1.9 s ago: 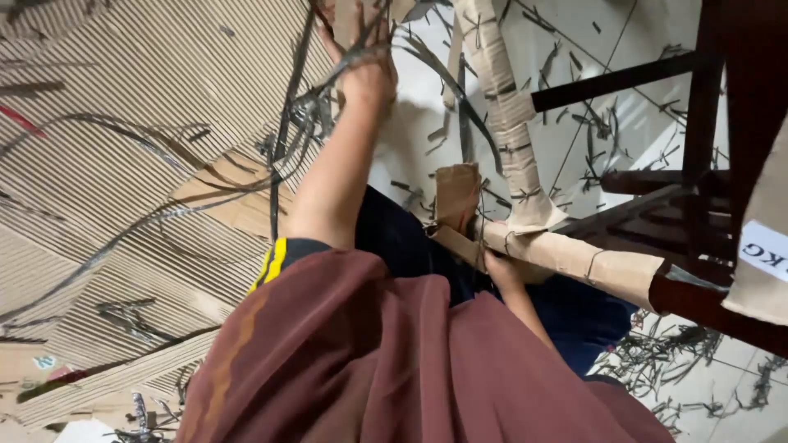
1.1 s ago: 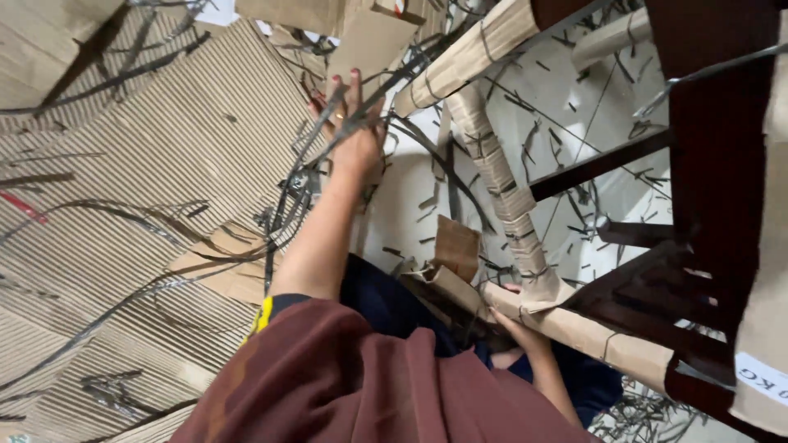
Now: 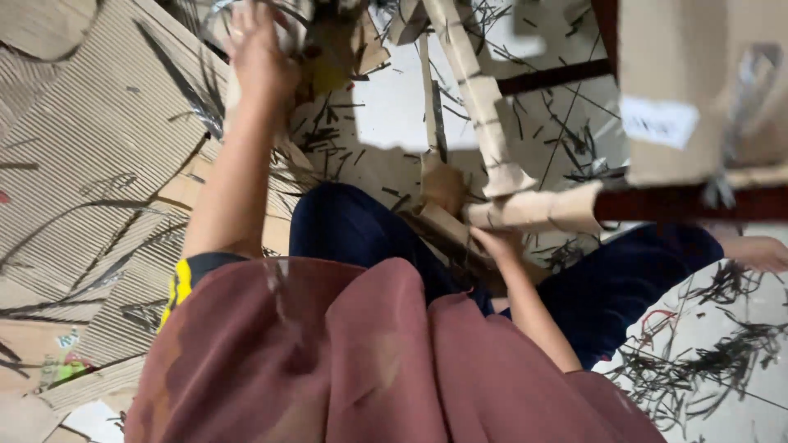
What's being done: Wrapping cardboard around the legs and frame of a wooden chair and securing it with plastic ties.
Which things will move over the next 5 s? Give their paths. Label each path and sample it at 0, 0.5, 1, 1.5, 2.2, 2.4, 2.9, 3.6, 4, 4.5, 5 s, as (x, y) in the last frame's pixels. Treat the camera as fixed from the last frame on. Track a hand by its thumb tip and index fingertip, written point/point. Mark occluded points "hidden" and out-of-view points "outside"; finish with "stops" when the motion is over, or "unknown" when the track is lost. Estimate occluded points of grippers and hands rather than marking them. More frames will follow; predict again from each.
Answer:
dark wooden chair: (591, 111) (492, 81) (434, 72) (422, 54) (481, 135) (490, 116) (445, 131) stops
creased brown cardboard sheet: (443, 212) (443, 212) (443, 212) (443, 212) (443, 212) (443, 212) (443, 212) (382, 194) (383, 199) (392, 195) (389, 203)
bundle of long black plastic strapping: (265, 107) (221, 101) stops
left hand: (273, 62)/(281, 28) (341, 147)/(334, 114) (346, 131)/(340, 102) (344, 123)/(338, 113) (347, 116)/(340, 106) (351, 84)/(344, 72) (367, 177)/(360, 158) (363, 180)/(346, 158) (354, 191)/(350, 173) (336, 204)/(328, 160) (346, 232)/(364, 200)
right hand: (473, 230)/(497, 219) (355, 166)/(368, 160) (496, 189)/(519, 187) (498, 151)/(518, 142) (473, 243)/(483, 264) (472, 226)/(482, 247) (442, 224)/(451, 219) (402, 239)/(417, 221) (398, 236)/(408, 223) (409, 223)/(432, 211) (404, 234)/(409, 212)

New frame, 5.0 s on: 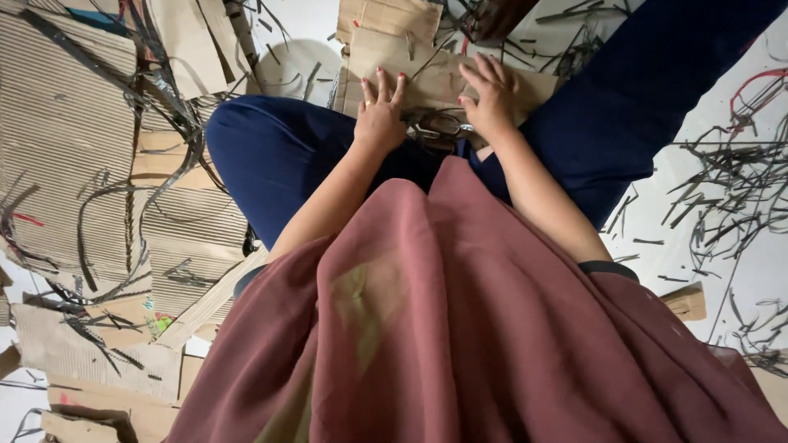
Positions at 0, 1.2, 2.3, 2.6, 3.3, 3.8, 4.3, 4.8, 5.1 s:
tapered corrugated cardboard piece: (199, 43) (199, 43) (199, 43) (199, 43) (196, 17) (224, 13) (268, 12) (399, 131) (444, 150)
creased brown cardboard sheet: (421, 74) (416, 65) (393, 58) stops
left hand: (395, 124)/(400, 76) (407, 125)/(410, 80) (271, 145)/(267, 137) (271, 140)/(266, 135) (271, 142)/(269, 138) (274, 144)/(271, 142) (269, 141)/(265, 132) (220, 114)/(191, 101) (423, 138)/(426, 67)
right hand: (461, 97)/(459, 66) (461, 96)/(458, 72) (230, 116)/(221, 114) (230, 104)/(221, 105) (254, 61)/(261, 54) (281, 48)/(281, 27) outside (433, 102)/(414, 99) (426, 116)/(396, 102)

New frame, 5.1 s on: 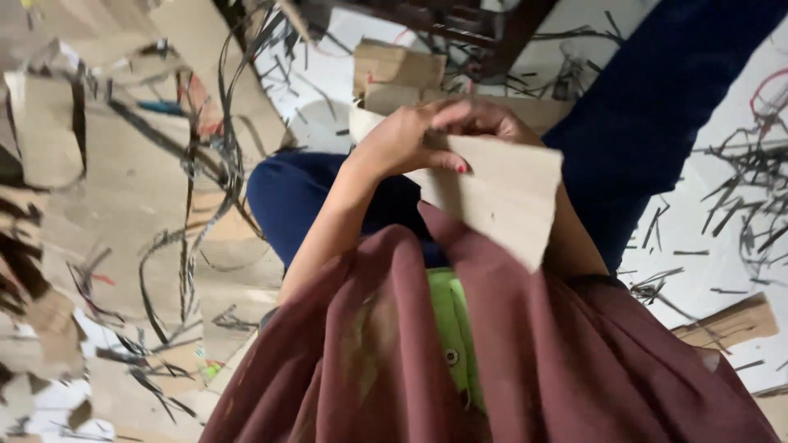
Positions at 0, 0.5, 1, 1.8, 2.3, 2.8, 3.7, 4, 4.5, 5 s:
tapered corrugated cardboard piece: (486, 185) (480, 85) (579, 56) (549, 13) (555, 24) stops
short black plastic tie: hidden hidden hidden hidden hidden (412, 109) (449, 113) (438, 104) (491, 14) (497, 18)
left hand: (464, 174)/(463, 105) (432, 78)/(429, 73) (508, 48)/(516, 23) (444, 131)/(446, 85) (440, 116)/(449, 85) (414, 105)/(409, 78) (441, 118)/(446, 91) (445, 100)/(460, 105) (489, 7)/(512, 1) (488, 8)/(508, 10)
right hand: (466, 153)/(435, 140) (492, 170)/(488, 97) (589, 41)/(581, 26) (558, 32)/(569, 6) (548, 23)/(555, 28) unknown

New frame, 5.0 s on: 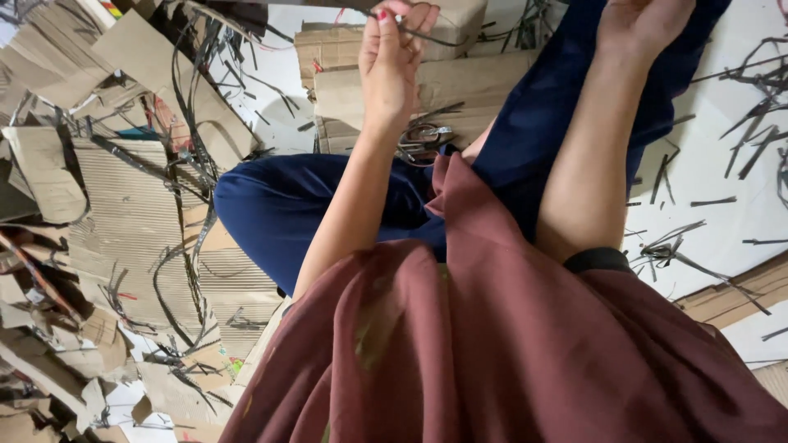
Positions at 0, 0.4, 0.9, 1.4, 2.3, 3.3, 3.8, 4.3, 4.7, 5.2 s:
tapered corrugated cardboard piece: (453, 25) (453, 25) (453, 25) (453, 25) (379, 38) (399, 133) (398, 196) (397, 173) (398, 165) (375, 85)
short black plastic tie: (396, 25) (365, 52) (337, 76) (379, 60) outside outside outside outside outside outside
left hand: (383, 18)/(405, 12) (363, 51)/(387, 33) (339, 72)/(368, 54) (341, 44)/outside (348, 61)/(340, 47) (358, 103)/(349, 95) (359, 166)/(365, 155) (363, 153)/(359, 141) (363, 140)/(361, 131) (361, 75)/(348, 68)
right hand: outside outside (426, 185)/(443, 161) (407, 76)/(403, 51) outside outside outside outside outside outside

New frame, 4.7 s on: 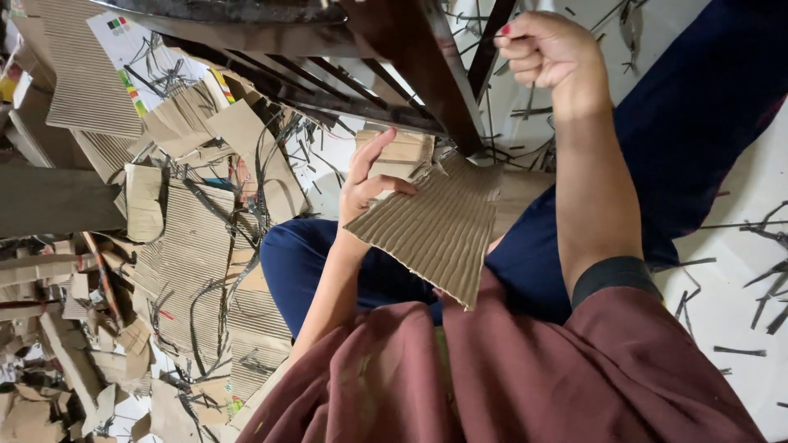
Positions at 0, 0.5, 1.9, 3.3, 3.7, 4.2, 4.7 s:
tapered corrugated cardboard piece: (437, 228) (428, 168) (443, 78) (477, 92) (488, 69) (534, 38) (515, 68)
short black plastic tie: (497, 37) (464, 64) hidden (393, 124) (397, 94) (474, 86) (460, 82)
left hand: (415, 200)/(414, 194) (421, 158)/(413, 152) (423, 140)/(394, 121) (388, 131)/(388, 134) (373, 110)/(380, 112) (466, 104)/(465, 93) (467, 112)/(463, 106)
right hand: (507, 33)/(528, 40) (461, 71)/(470, 86) (471, 108)/(470, 94) (465, 133)/(481, 89) (497, 77)/(510, 53) (516, 75)/(540, 39) (530, 16)/outside

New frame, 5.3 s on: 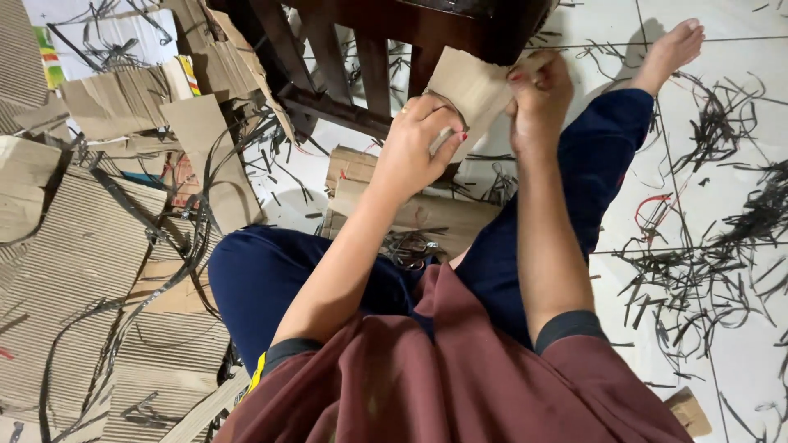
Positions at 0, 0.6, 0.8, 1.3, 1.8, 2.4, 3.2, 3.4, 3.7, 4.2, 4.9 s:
tapered corrugated cardboard piece: (465, 98) (463, 112) (454, 114) (452, 116) (451, 117) (440, 111) (447, 121) stops
short black plastic tie: (448, 103) (470, 113) (473, 107) (464, 99) (466, 96) (446, 94) (457, 91) (457, 88) (463, 98) (477, 104) (461, 107)
left hand: (455, 141)/(459, 130) (472, 126)/(468, 120) (468, 121)/(464, 112) (453, 114)/(449, 111) (446, 106)/(456, 97) (441, 90)/(420, 64) (448, 110)/(441, 66) (451, 106)/(437, 71) (448, 111)/(447, 107) (464, 128)/(474, 100) (438, 111)/(452, 107)
right hand: (513, 73)/(527, 71) (513, 57)/(527, 55) (495, 78)/(492, 66) (483, 105)/(490, 96) (467, 114)/(476, 108) (443, 103)/(450, 102) (469, 102)/(462, 91) (476, 100)/(466, 90) (487, 100)/(478, 102) (493, 108)/(482, 106) (480, 114)/(480, 114)

